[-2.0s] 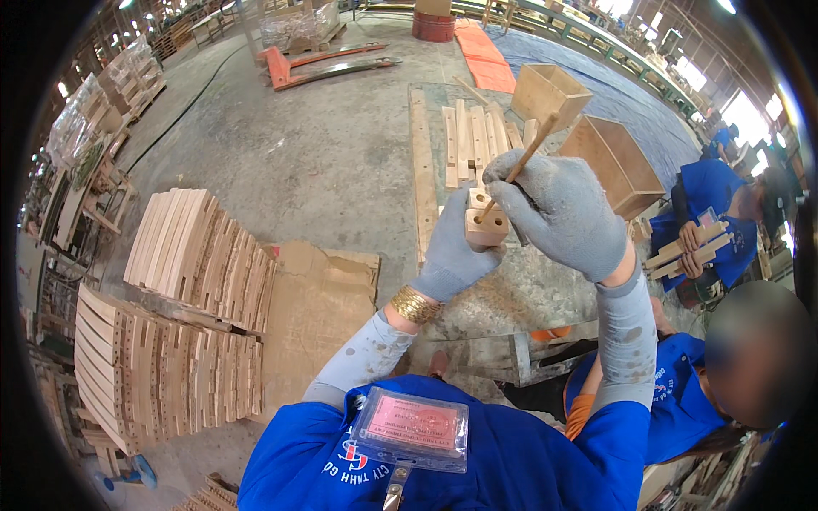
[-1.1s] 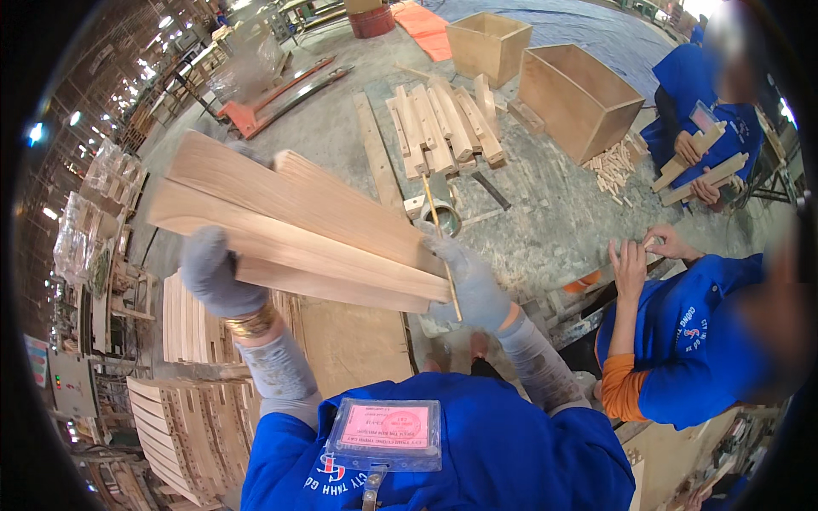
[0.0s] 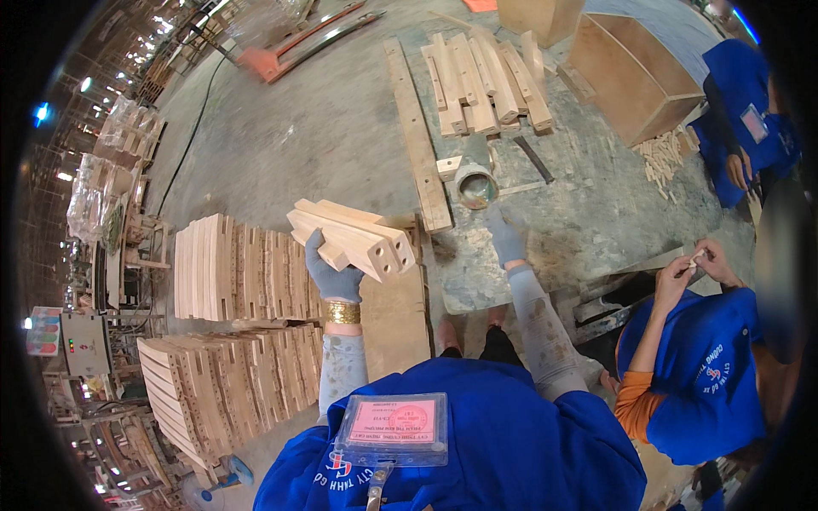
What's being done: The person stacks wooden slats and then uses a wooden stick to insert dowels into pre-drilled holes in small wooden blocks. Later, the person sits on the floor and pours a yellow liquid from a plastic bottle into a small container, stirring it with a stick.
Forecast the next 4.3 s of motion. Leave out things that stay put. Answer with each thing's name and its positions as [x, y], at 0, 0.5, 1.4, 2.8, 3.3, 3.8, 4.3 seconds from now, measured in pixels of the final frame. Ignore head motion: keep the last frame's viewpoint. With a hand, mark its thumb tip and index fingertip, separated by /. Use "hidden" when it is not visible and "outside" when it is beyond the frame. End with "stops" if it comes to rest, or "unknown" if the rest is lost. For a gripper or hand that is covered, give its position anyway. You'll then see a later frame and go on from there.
bundle of drilled wooden slats: [354, 238] [353, 239] [366, 227] [404, 206] [408, 205] [406, 201] [389, 205]
long thin glue stick: [501, 211] [491, 220] [503, 214] [550, 225] [550, 242] [533, 241] [536, 201]
left hand: [322, 237]/[324, 221] [315, 235]/[326, 217] [332, 218]/[347, 203] [366, 194]/[388, 181] [369, 191]/[392, 177] [367, 189]/[391, 176] [350, 196]/[367, 184]
right hand: [491, 209]/[488, 209] [484, 221]/[483, 217] [519, 211]/[507, 209] [532, 216]/[524, 211] [530, 237]/[526, 230] [507, 245]/[506, 233] [524, 208]/[521, 203]

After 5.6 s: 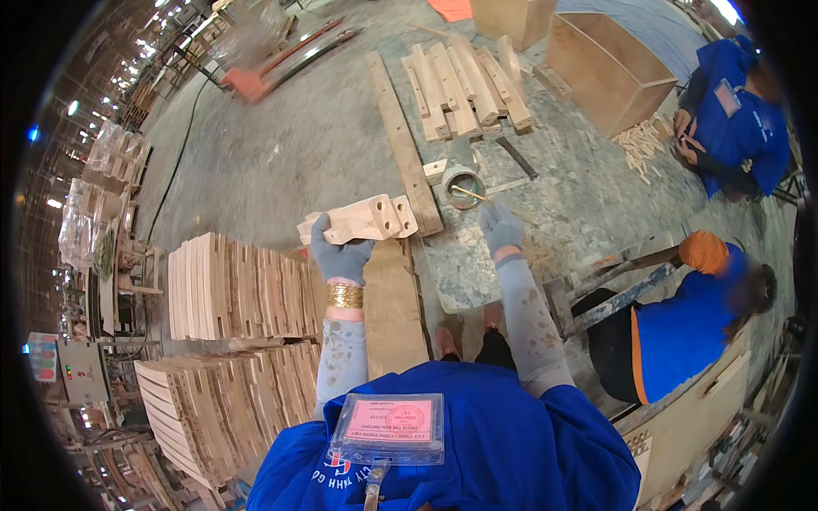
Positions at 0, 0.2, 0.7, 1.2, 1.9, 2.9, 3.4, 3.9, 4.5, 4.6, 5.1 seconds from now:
bundle of drilled wooden slats: [362, 221] [389, 205] [400, 210] [413, 210] [419, 192] [346, 225] [378, 196] [421, 167] [444, 144] [446, 142] [445, 128]
long thin glue stick: [493, 204] [519, 195] [533, 220] [541, 258] [578, 249] [497, 202] [534, 193] [593, 206] [626, 205] [634, 208] [648, 209]
left hand: [322, 216]/[338, 203] [346, 203]/[364, 192] [363, 202]/[390, 189] [376, 199]/[404, 187] [380, 181]/[405, 169] [312, 222]/[328, 211] [347, 191]/[361, 181] [386, 153]/[406, 145] [419, 129]/[430, 118] [417, 124]/[430, 115] [411, 107]/[430, 96]
right hand: [499, 205]/[493, 199] [515, 202]/[511, 198] [526, 218]/[521, 211] [516, 253]/[515, 242] [577, 243]/[566, 235] [482, 195]/[480, 202] [541, 194]/[525, 195] [581, 205]/[570, 203] [610, 204]/[608, 193] [613, 206]/[613, 196] [638, 217]/[641, 209]

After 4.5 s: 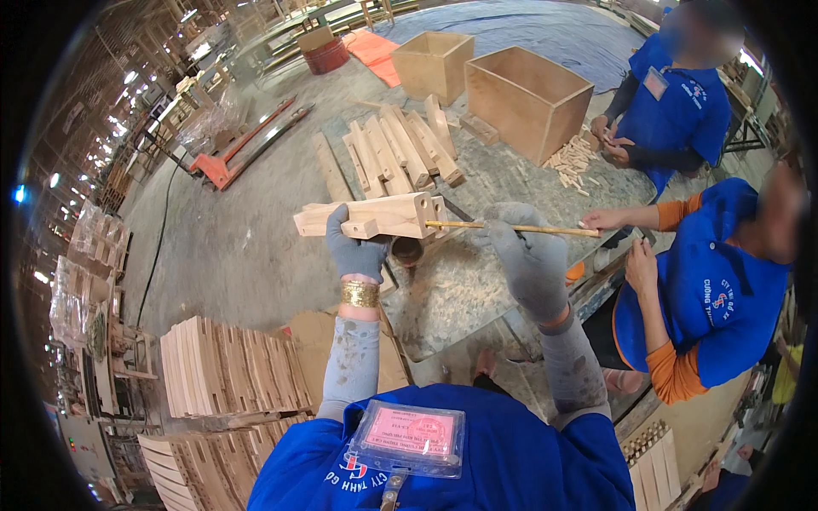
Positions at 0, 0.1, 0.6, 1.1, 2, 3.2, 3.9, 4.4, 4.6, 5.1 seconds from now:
bundle of drilled wooden slats: [373, 216] [376, 213] [373, 201] [365, 198] [364, 185] [477, 198] stops
long thin glue stick: [511, 227] [520, 227] [539, 223] [528, 237] [515, 251] [511, 253] [504, 277] [505, 257] [486, 229] [418, 229]
grey-green glue cup: [406, 249] [406, 249] [406, 249] [406, 249] [406, 249] [404, 254] [407, 241] [455, 251] [417, 243] [407, 244]
left hand: [345, 209]/[356, 198] [344, 205]/[356, 195] [336, 193]/[353, 178] [328, 191]/[340, 173] [379, 203]/[361, 182] [395, 222]/[390, 213] [401, 212]/[399, 215] [432, 231]/[427, 236] [401, 222]/[395, 220] [365, 261]/[357, 255]
right hand: [496, 231]/[491, 223] [499, 232]/[496, 224] [533, 233]/[530, 225] [429, 245]/[423, 199] [515, 254]/[511, 244] [530, 274]/[525, 264] [526, 286]/[519, 284] [511, 255]/[512, 252] [475, 230]/[477, 230] [412, 204]/[425, 206]

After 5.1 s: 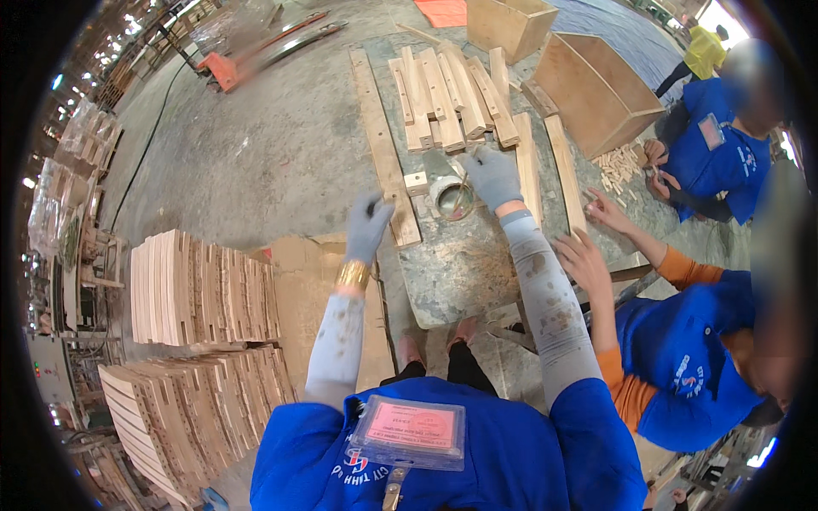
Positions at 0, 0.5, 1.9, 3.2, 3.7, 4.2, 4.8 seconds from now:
long thin glue stick: [463, 185] [465, 231] hidden hidden hidden hidden hidden
left hand: [389, 204]/[379, 195] [348, 311]/[348, 305] outside outside outside outside outside
right hand: [466, 156]/[475, 162] [481, 251]/[487, 244] outside outside outside outside [654, 499]/[649, 498]

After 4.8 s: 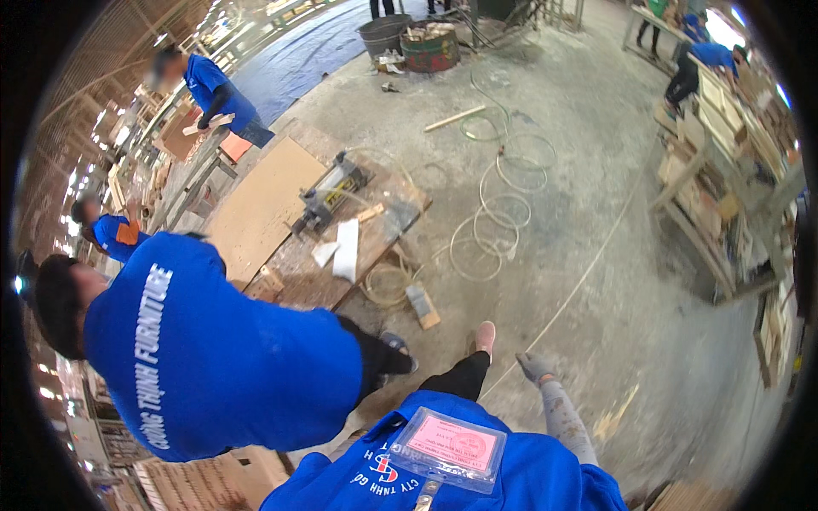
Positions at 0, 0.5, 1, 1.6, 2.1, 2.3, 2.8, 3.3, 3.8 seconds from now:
left hand: [385, 399]/[384, 397] [464, 280]/[462, 284] [485, 206]/[485, 214] [384, 77]/[382, 81] [343, 83]/[345, 87] [329, 82]/[329, 86] [309, 55]/[309, 58] [330, 51]/[330, 54] [342, 63]/[343, 66]
right hand: [516, 354]/[521, 358] [599, 253]/[600, 261] [521, 120]/[523, 122] [478, 89]/[481, 93] [386, 39]/[389, 43] [364, 39]/[367, 43] [365, 67]/[369, 71] [343, 45]/[344, 50] [362, 58]/[363, 62]

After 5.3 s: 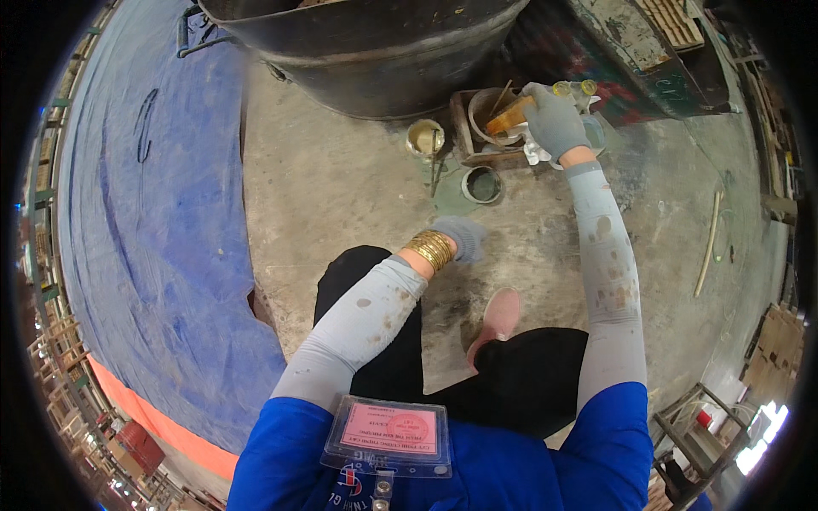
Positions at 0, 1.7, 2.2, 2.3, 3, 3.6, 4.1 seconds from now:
short stirring stick: hidden [597, 158] [562, 177] [555, 178] [503, 193] [497, 196] [497, 202]
crumpled white rag: [536, 151] [536, 151] [542, 137] [552, 142] [544, 139] stops
left hand: [478, 255]/[476, 242] [502, 208]/[494, 200] [547, 142]/[540, 145] [561, 147]/[556, 149] [521, 156]/[506, 166] [433, 196]/[421, 196] [432, 214]/[428, 210]
right hand: [531, 103]/[527, 91] [615, 167]/[616, 168] [563, 180]/[561, 174] [561, 184]/[562, 180] [524, 211]/[522, 207] [518, 207]/[514, 206] [518, 209]/[515, 208]

